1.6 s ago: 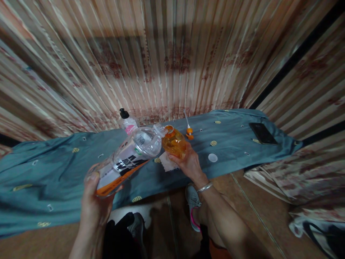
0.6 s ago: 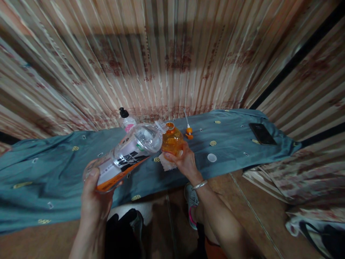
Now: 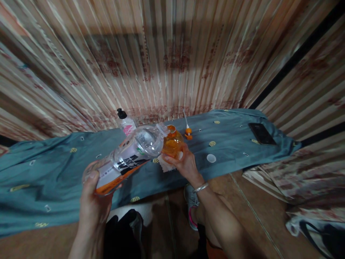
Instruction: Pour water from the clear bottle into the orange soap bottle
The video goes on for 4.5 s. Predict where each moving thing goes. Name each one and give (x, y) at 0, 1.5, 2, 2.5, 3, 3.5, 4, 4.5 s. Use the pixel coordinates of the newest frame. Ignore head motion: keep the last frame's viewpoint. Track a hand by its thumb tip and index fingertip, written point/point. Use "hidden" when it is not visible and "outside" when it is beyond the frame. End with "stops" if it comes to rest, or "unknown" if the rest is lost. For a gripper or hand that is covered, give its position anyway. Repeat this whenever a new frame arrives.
clear plastic water bottle: (126, 159) (118, 164) stops
left hand: (103, 169)/(104, 165) (92, 178)/(93, 169) (89, 177)/(88, 169) (92, 174)/(90, 166) (92, 174)/(88, 165) (92, 175)/(86, 166) stops

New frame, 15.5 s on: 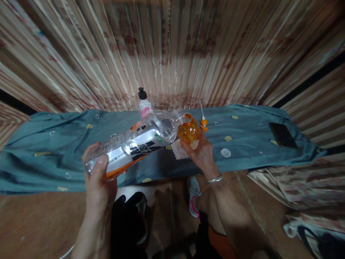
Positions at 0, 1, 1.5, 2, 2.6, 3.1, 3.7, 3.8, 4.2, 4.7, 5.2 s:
left hand: (110, 155)/(99, 146) (110, 155)/(100, 146) (110, 155)/(100, 146) (110, 155)/(98, 146) (109, 156)/(94, 147) stops

